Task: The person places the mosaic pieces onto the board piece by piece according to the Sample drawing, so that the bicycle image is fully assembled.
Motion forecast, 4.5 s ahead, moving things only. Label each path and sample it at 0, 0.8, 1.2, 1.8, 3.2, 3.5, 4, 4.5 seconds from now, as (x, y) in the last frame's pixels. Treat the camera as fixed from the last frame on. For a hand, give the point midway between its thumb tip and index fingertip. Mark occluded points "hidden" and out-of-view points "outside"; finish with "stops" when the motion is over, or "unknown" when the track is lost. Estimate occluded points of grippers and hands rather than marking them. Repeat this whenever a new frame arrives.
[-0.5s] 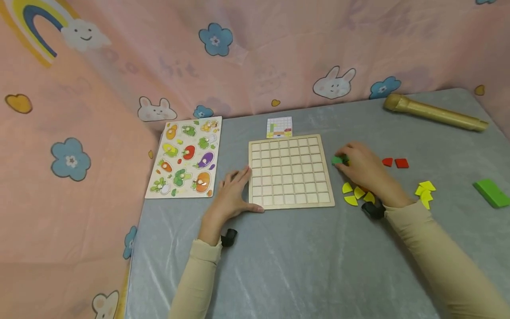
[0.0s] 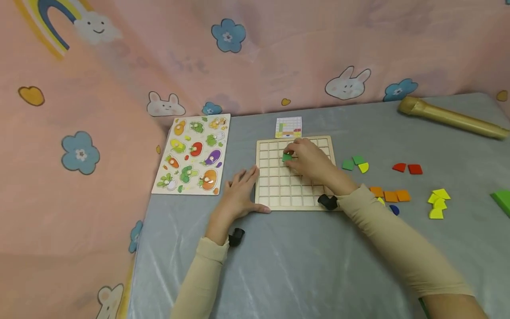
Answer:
green square tile: (287, 158) (273, 162) stops
green square tile: (348, 165) (348, 165) (345, 162) (340, 158) (274, 171) stops
right hand: (293, 160) (296, 159) (342, 160) (343, 160) (286, 170) (316, 164) (363, 161) (356, 161)

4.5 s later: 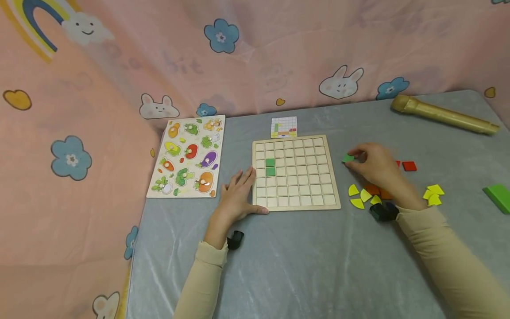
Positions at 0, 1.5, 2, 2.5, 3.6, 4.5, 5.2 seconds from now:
green square tile: (348, 159) (271, 181) stops
yellow quarter-circle tile: (353, 190) (353, 190) (353, 189) (353, 189) (282, 160) stops
right hand: (352, 160) (286, 180) (335, 180) (352, 191) (292, 159) (303, 163) (367, 168)

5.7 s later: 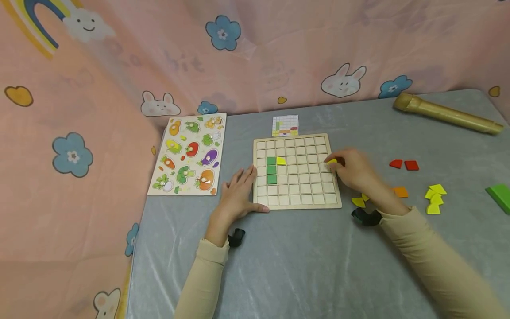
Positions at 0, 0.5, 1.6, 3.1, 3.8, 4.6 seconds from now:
yellow quarter-circle tile: (331, 161) (295, 172) (262, 191) stops
yellow quarter-circle tile: (359, 202) (359, 202) (359, 202) (357, 199) (311, 174) (271, 188)
right hand: (333, 165) (300, 173) (270, 189) (355, 200) (312, 175) (277, 186)

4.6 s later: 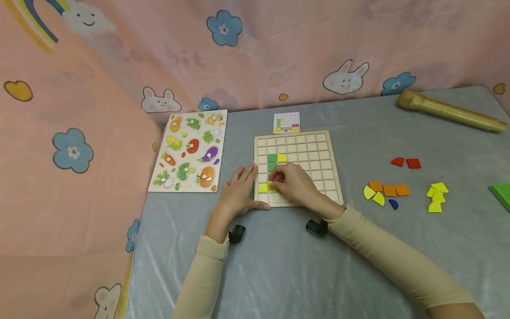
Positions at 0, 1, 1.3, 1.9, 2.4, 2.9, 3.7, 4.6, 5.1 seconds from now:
yellow quarter-circle tile: (369, 192) (369, 192) (368, 192) (367, 192) (340, 182) (289, 189) (263, 197) stops
right hand: (277, 184) (320, 188) (360, 185) (369, 194) (342, 186) (295, 190) (272, 197) (339, 185) (377, 196)

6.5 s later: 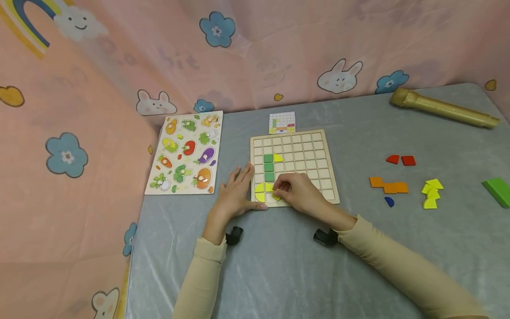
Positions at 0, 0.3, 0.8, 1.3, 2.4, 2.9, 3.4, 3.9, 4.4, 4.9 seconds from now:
orange square tile: (376, 182) (376, 182) (376, 182) (376, 182) (354, 180) (296, 185) (281, 186) stops
right hand: (281, 192) (277, 194) (277, 192) (308, 189) (355, 180) (300, 186) (285, 187) (295, 188) (353, 182) (390, 184)

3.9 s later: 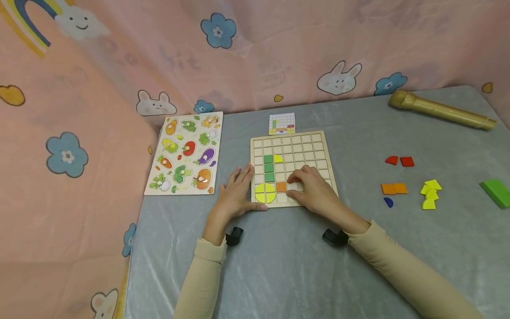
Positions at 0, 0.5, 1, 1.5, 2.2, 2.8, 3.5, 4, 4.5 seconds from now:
orange square tile: (388, 189) (388, 188) (388, 188) (350, 179) (294, 185) stops
orange square tile: (400, 188) (400, 188) (400, 188) (400, 188) (400, 188) (400, 188) (400, 188) (404, 191) (371, 177)
right hand: (295, 188) (353, 182) (389, 185) (352, 181) (299, 185) (300, 186) (349, 184) (400, 188) (368, 180)

